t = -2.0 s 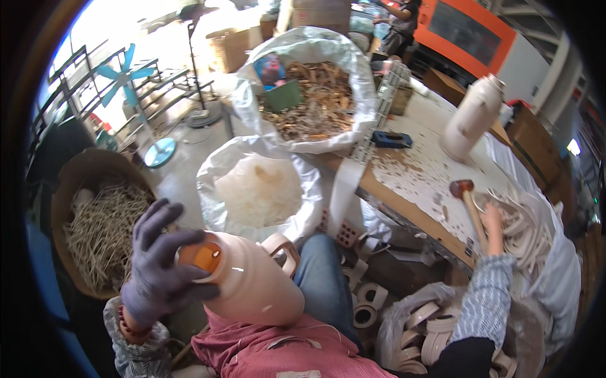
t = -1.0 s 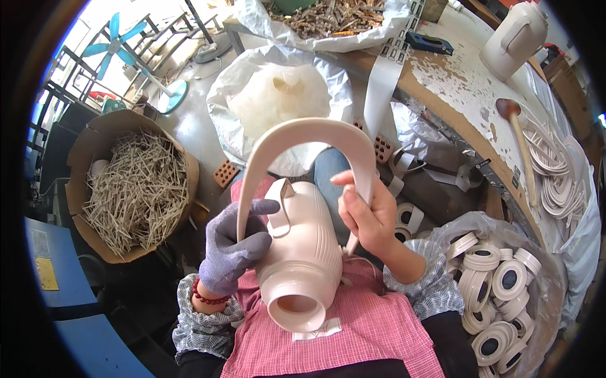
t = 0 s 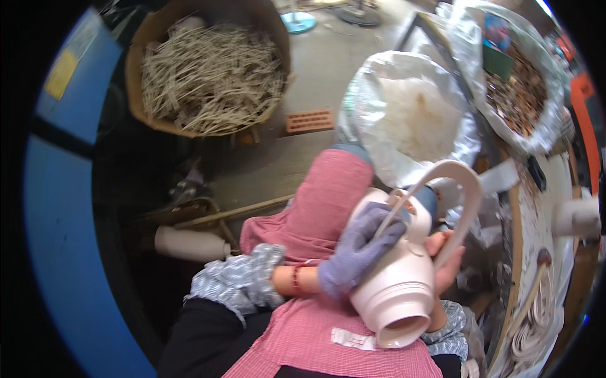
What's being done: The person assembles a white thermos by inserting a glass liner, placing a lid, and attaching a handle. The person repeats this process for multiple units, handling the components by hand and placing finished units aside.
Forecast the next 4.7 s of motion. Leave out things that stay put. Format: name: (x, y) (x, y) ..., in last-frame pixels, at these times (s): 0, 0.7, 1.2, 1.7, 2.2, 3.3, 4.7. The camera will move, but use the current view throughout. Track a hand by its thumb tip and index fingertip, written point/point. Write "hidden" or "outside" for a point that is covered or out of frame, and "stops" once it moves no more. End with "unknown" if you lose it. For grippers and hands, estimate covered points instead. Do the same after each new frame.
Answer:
white thermos body: (393, 269) (447, 124) (571, 230) (579, 217) stops
white U-shaped carry handle: (453, 170) (365, 151) (579, 203) hidden hidden hidden hidden
white thermos body: (191, 245) (185, 249) (197, 230) (227, 186) (288, 139) outside (451, 165)
left hand: (400, 232)/(403, 222) (225, 219)/(225, 210) (233, 227)/(234, 219) (214, 217)/(212, 209) (210, 150)/(210, 66) (346, 91)/(356, 38) (432, 228)/(475, 200)
right hand: (460, 245)/(441, 230) (510, 158)/(503, 164) (575, 235)/(574, 241) (447, 189)/(459, 166) (308, 217)/(324, 200) (466, 200)/(460, 205) (442, 223)/(442, 220)

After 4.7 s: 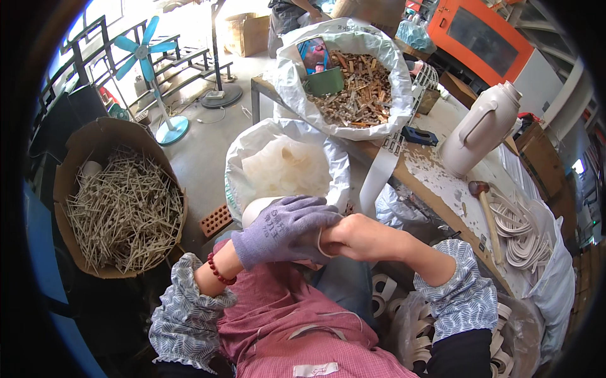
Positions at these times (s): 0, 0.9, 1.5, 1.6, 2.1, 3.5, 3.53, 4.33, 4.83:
white thermos body: (270, 219) (249, 252) (266, 229) (268, 237) (258, 245) (259, 281) (258, 280) (301, 288) (288, 288)
copper-colored trim strip: hidden hidden hidden hidden hidden hidden hidden (360, 112) (276, 209)
small black sticker: hidden hidden hidden (397, 150) (290, 238) hidden hidden hidden hidden
left hand: (319, 257)/(335, 216) (205, 160)/(194, 174) (224, 172)/(226, 174) (234, 180)/(234, 183) (245, 213)/(240, 188) (221, 284)/(215, 274) (217, 285)/(210, 278) (291, 272)/(284, 262) (274, 229)/(270, 216)
right hand: (327, 247)/(327, 245) (442, 146)/(435, 137) (393, 146)/(394, 142) (397, 149)/(398, 144) (300, 228)/(303, 225) (346, 137)/(344, 135) (361, 122)/(360, 122) (366, 110)/(366, 107) (274, 215)/(273, 204)

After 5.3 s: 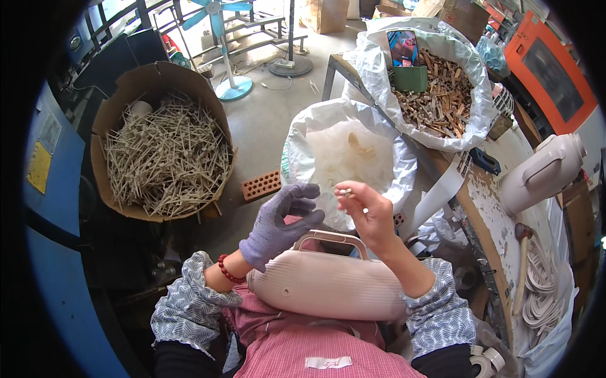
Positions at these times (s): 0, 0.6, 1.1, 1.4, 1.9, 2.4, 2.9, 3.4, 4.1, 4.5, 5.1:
white thermos body: (327, 285) (327, 285) (322, 290) (319, 288) (332, 292) (338, 265) (324, 279) (310, 272) (368, 310) (382, 300) (338, 197)
copper-colored trim strip: (346, 193) (345, 213) (334, 233) (320, 243) hidden hidden hidden hidden hidden hidden (298, 147)
copper-colored trim strip: hidden hidden hidden hidden hidden (440, 118) (329, 258) (303, 298) (364, 279) (386, 269) hidden
left hand: (320, 216)/(314, 190) (324, 229)/(336, 201) (323, 246)/(326, 213) (314, 252)/(321, 236) (322, 250)/(317, 249) (296, 295)/(316, 278) (301, 268)/(321, 253) (290, 316)/(293, 288) (292, 276)/(299, 241) (325, 231)/(329, 227) (235, 190)/(255, 190)
right hand: (336, 202)/(337, 188) (335, 217)/(339, 190) (342, 239)/(342, 232) (337, 247)/(337, 242) (335, 243)/(340, 237) (440, 122)/(442, 118) (332, 268)/(324, 254) (316, 306)/(310, 299) (378, 307)/(383, 287) (449, 310)/(460, 302) (354, 324)/(351, 305)

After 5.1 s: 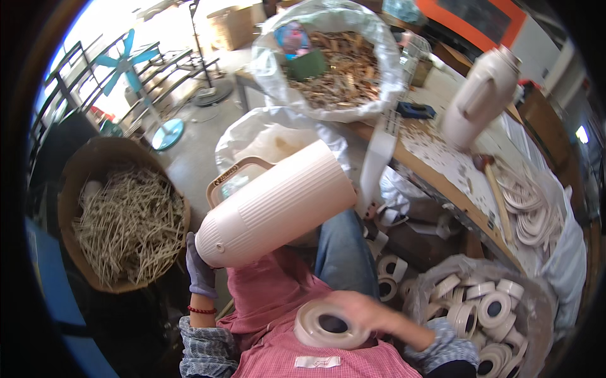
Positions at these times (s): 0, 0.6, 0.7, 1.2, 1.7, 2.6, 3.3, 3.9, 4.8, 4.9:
white thermos body: (276, 205) (261, 254) (263, 248) (260, 273) (287, 271) (347, 293) (297, 308) (286, 312) (475, 112) (477, 105)
white U-shaped carry handle: hidden hidden hidden hidden hidden (387, 184) (259, 225) (249, 225) (455, 95) (459, 88)
round white base cap with dark center: (331, 325) (327, 204) (327, 202) (308, 261) hidden hidden hidden hidden hidden hidden
copper-colored trim strip: (225, 176) (214, 227) (215, 222) hidden hidden hidden hidden hidden hidden hidden
left hand: (188, 237)/(205, 230) (183, 283)/(198, 277) (189, 277)/(205, 273) (199, 275)/(215, 271) (202, 272)/(209, 225) (312, 281)/(312, 267) (273, 292)/(279, 293) (252, 293)/(261, 286) (282, 247)/(293, 231) (278, 245)/(287, 228)
right hand: (339, 315)/(328, 299) (334, 220)/(330, 197) (331, 226)/(330, 201) (308, 317)/(301, 300) (440, 181)/(438, 175) (370, 243)/(369, 205) (327, 262)/(312, 255) (322, 258)/(299, 260) (493, 134)/(497, 137) (493, 118)/(497, 125)

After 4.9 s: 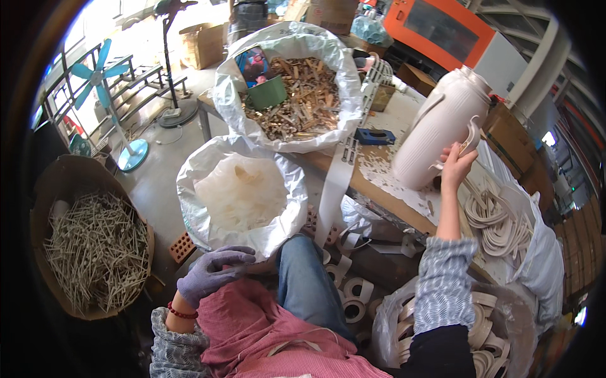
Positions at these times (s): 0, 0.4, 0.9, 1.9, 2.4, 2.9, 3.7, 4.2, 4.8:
white thermos body: (441, 129) (435, 107) stops
white U-shaped carry handle: (423, 113) (426, 97) stops
small black sticker: hidden (347, 153) (375, 138) hidden hidden (165, 371) (147, 310) (149, 308) (168, 321)
wooden stick with orange tape: (186, 347) (186, 347) (186, 347) (186, 347) (203, 348) outside outside outside (150, 357)
left hand: (242, 276)/(250, 259) (166, 312)/(163, 305) outside outside (215, 340)/(212, 335) outside outside outside (168, 351)/(171, 348)
right hand: (456, 142)/(461, 148) (349, 152)/(348, 144) (374, 139)/(372, 133) (241, 195)/(243, 193) (187, 277)/(159, 272) (187, 361)/(169, 369) (175, 320)/(149, 308) (175, 318)/(150, 306) (190, 317)/(167, 318)

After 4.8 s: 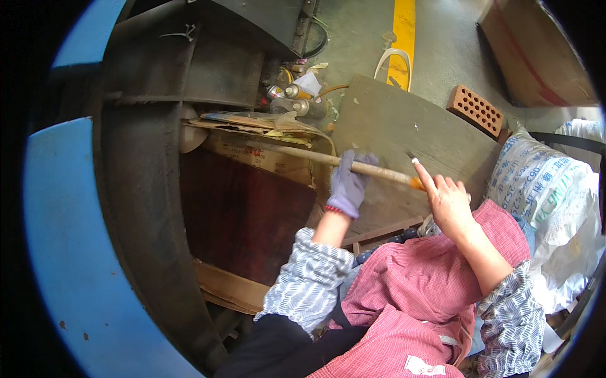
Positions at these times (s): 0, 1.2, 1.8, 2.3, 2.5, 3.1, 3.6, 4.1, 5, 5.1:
small black sticker: (412, 158) (467, 193) (454, 180) (417, 121) hidden (529, 316) (527, 314) (525, 312) (541, 320) (538, 325)
wooden stick with orange tape: (336, 162) (374, 191) (376, 184) (288, 269) (288, 269) (288, 269) (288, 269) (288, 269) hidden hidden
white thermos body: (191, 138) (191, 135) (207, 167) (226, 233) hidden hidden hidden outside (529, 366) (532, 362)
left hand: (347, 154)/(355, 156) (190, 144)/(200, 138) (211, 189)/(221, 181) (216, 262)/(216, 243) (366, 348)/(392, 324) unknown
right hand: (436, 198)/(420, 162) (467, 253)/(476, 206) (461, 235)/(464, 191) (384, 179)/(421, 127) unknown

